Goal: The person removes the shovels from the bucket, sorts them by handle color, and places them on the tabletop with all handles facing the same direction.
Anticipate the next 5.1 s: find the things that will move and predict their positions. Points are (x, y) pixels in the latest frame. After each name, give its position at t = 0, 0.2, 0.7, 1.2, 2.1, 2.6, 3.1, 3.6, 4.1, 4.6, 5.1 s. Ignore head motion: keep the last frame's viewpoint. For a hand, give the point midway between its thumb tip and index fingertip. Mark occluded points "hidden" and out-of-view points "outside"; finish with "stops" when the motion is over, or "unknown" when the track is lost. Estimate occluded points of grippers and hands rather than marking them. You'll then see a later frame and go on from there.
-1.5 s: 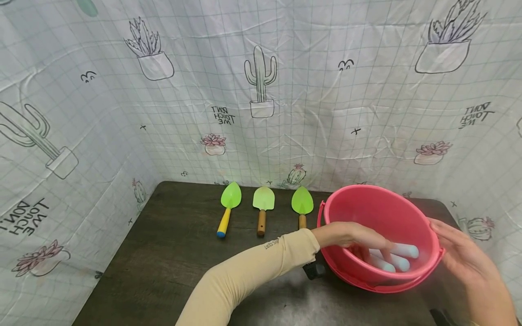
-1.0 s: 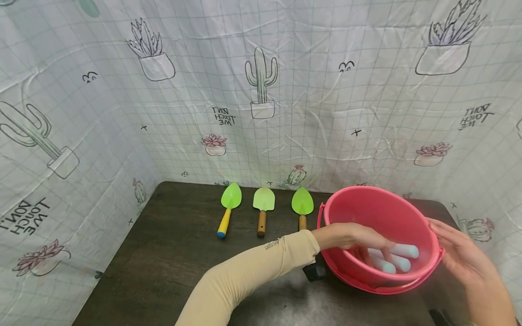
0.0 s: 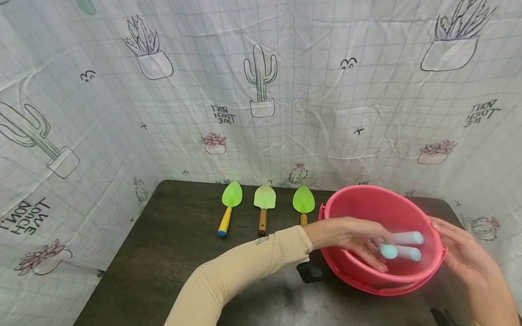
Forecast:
light blue shovel with pale handle: (383, 249) (382, 250) (383, 251) (389, 251) (388, 252) (397, 229) (378, 204) (360, 201) (355, 196) (347, 192) (333, 189)
left hand: (403, 243) (403, 244) (398, 245) (395, 243) (376, 238) (368, 231) (364, 221) (362, 216) (360, 209) (352, 201) (340, 195)

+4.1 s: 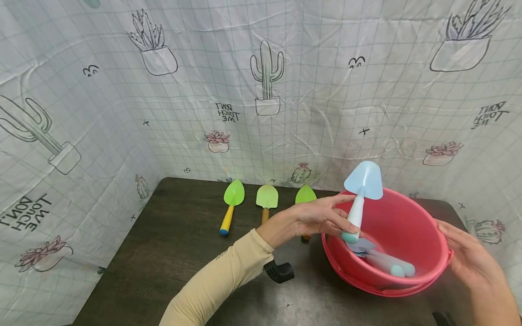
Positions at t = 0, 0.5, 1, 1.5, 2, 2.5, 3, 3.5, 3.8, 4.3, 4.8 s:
light blue shovel with pale handle: (360, 197) (354, 190) (340, 185) (322, 188) (312, 190) (301, 191) (282, 197) (268, 203) (257, 214) (245, 233) (240, 246)
left hand: (366, 211) (358, 202) (345, 196) (328, 193) (321, 194) (309, 195) (291, 202) (277, 208) (265, 217) (253, 235) (248, 248)

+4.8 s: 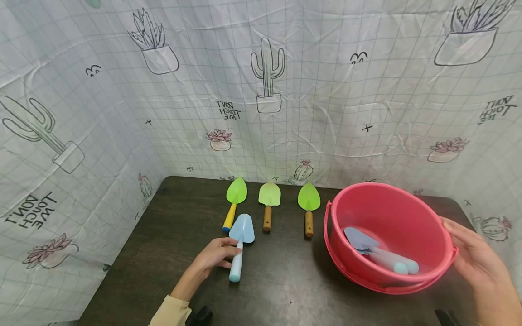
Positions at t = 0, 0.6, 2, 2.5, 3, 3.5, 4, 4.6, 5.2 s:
light blue shovel with pale handle: (240, 244) (235, 254) (227, 265) stops
left hand: (250, 246) (246, 257) (237, 269) (235, 264) (251, 236) (300, 219) (328, 214) (357, 215) (379, 220)

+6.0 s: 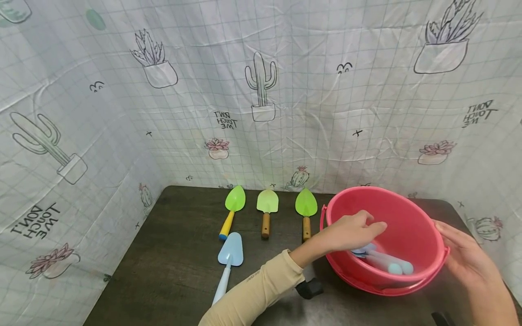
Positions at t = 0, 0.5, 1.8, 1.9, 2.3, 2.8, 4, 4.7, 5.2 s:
light blue shovel with teal-tipped handle: (369, 255) (369, 255) (369, 255) (369, 255) (386, 265) (379, 254) (374, 227) (382, 226) (379, 217)
left hand: (386, 225) (390, 237) (404, 255) (404, 256) (402, 262) (395, 258) (382, 231) (371, 224) (369, 225)

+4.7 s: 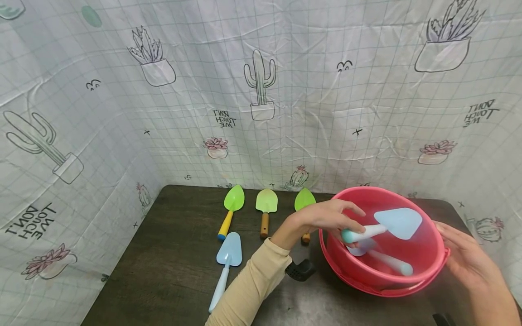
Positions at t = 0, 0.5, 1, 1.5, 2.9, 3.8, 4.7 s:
light blue shovel with teal-tipped handle: (383, 228) (381, 218) (377, 214) (358, 197) (306, 201) (293, 213) (287, 224)
left hand: (370, 224) (368, 225) (369, 226) (357, 213) (315, 213) (303, 217) (297, 228)

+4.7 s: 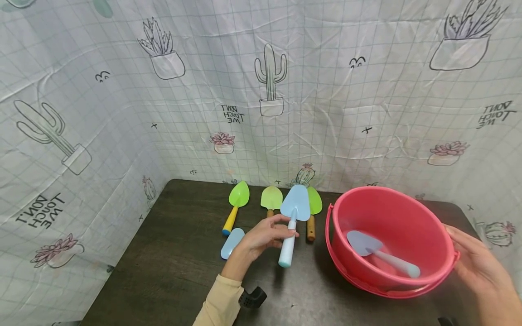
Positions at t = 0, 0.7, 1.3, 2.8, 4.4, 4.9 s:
light blue shovel with teal-tipped handle: (293, 222) (285, 239) (282, 249) (278, 268) (278, 275) (279, 276)
left hand: (303, 226) (296, 242) (293, 253) (290, 273) (284, 274) (297, 259)

